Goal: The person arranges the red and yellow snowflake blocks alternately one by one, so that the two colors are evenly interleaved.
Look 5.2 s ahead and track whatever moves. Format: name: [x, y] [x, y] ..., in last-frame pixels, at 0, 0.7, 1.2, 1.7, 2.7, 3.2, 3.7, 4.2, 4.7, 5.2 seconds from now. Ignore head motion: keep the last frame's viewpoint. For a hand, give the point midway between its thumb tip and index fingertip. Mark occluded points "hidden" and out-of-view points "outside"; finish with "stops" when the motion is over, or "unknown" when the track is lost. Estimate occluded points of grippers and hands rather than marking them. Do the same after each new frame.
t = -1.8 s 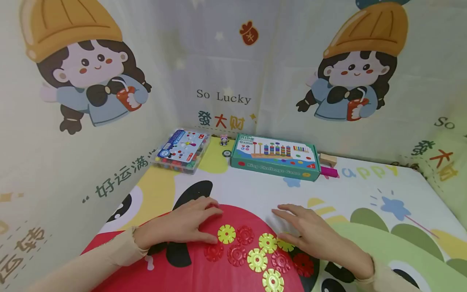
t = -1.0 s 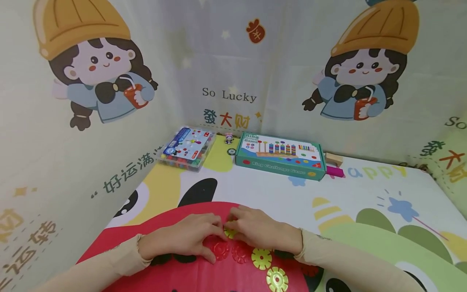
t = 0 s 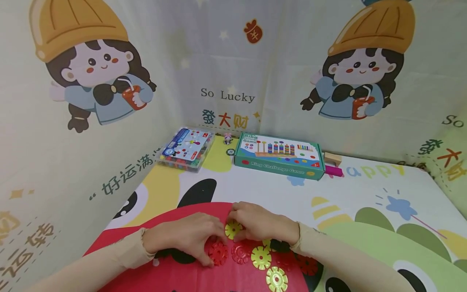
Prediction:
red snowflake block: [217, 252] [226, 175] stops
yellow snowflake block: [233, 230] [234, 230] [234, 232] [247, 184] [240, 180] stops
red snowflake block: [252, 234] [252, 234] [252, 234] [252, 234] [252, 234] [255, 235] [253, 236] [257, 225] [256, 180] [254, 181]
left hand: [220, 259] [228, 179] [226, 180] [226, 179] [229, 179] [241, 183] stops
right hand: [228, 236] [229, 236] [226, 239] [242, 188] [243, 200] [252, 240] [247, 243] [252, 231] [253, 184] [255, 187]

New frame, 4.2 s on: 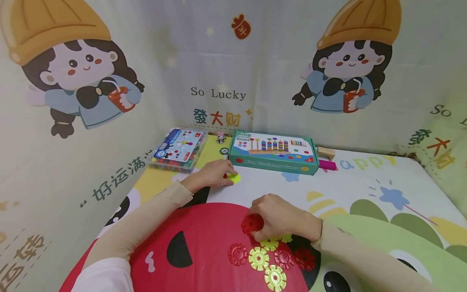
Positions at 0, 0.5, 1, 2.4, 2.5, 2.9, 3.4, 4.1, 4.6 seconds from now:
red snowflake block: [252, 224] [250, 178] [249, 179] [250, 180] [250, 180] [250, 180] [250, 180] [250, 180] hidden
yellow snowflake block: [269, 243] [269, 243] [269, 243] [272, 243] [272, 243] [270, 225] [266, 180] stops
left hand: [235, 181] [235, 181] [236, 181] [252, 184] [252, 183] [252, 184] [252, 184] [256, 183] [266, 185]
right hand: [247, 229] [247, 182] [249, 185] [263, 253] [263, 254] [262, 233] [262, 185] [251, 221] [233, 271]

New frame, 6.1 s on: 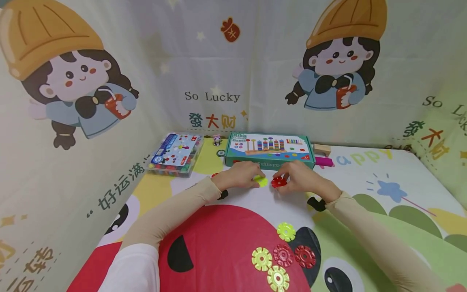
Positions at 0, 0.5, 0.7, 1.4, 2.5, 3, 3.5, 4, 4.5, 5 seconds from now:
yellow snowflake block: [286, 232] [286, 232] [286, 232] [289, 232] [292, 231] [294, 184] stops
left hand: [263, 184] [263, 184] [263, 184] [279, 187] [279, 187] [279, 187] [279, 186] [288, 185] [293, 190] [294, 189]
right hand: [275, 187] [273, 187] [271, 194] [282, 240] [288, 238] [291, 188] [288, 188] [282, 239] [281, 263] [280, 268]

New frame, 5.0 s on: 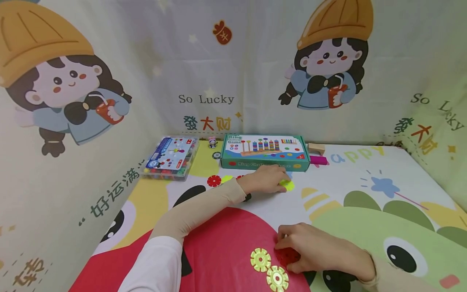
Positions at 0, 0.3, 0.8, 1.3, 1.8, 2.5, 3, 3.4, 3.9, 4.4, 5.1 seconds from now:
red snowflake block: [287, 255] [289, 249] [306, 185] [301, 185] [303, 187] [303, 187] [303, 187] [303, 187] [303, 187] [303, 187] hidden
yellow snowflake block: [260, 260] [260, 260] [260, 260] [260, 260] [260, 260] [263, 261] [264, 261] [267, 262] [319, 195] [319, 187] [320, 189]
left hand: [290, 189] [290, 189] [290, 189] [290, 188] [302, 191] [307, 192] [307, 192] [307, 192] [307, 192] [307, 191] [321, 191]
right hand: [279, 268] [282, 257] [304, 192] [301, 191] [265, 244] [256, 272] [257, 274] [261, 273] [316, 201] [318, 191] [278, 273]

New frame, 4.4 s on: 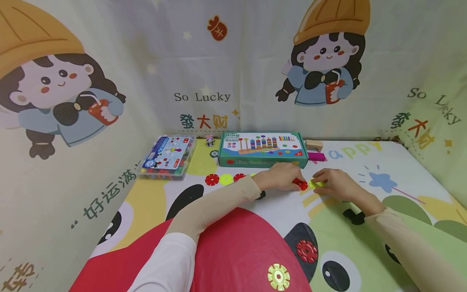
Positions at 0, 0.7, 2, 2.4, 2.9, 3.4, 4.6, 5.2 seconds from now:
red snowflake block: [307, 251] hidden hidden hidden [306, 251] [306, 257] [331, 184] [333, 186]
yellow snowflake block: [279, 277] [279, 277] [277, 256] [277, 250] stops
left hand: [305, 188] [319, 187] [320, 189] [320, 189] [319, 189] [320, 190] stops
right hand: [316, 188] [276, 271] [275, 265] [277, 257] [303, 258] [301, 269] [332, 189] [288, 248]

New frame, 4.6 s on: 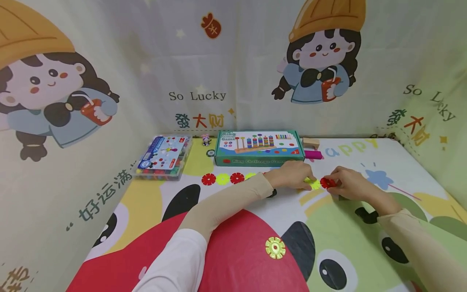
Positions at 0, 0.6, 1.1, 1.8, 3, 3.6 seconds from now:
yellow snowflake block: [275, 247] [275, 247] [276, 249] [278, 251] [317, 230] [347, 183]
left hand: [316, 187] [320, 187] [332, 189] stops
right hand: [329, 187] [284, 248] [273, 262] [274, 259] [316, 234] [346, 186]

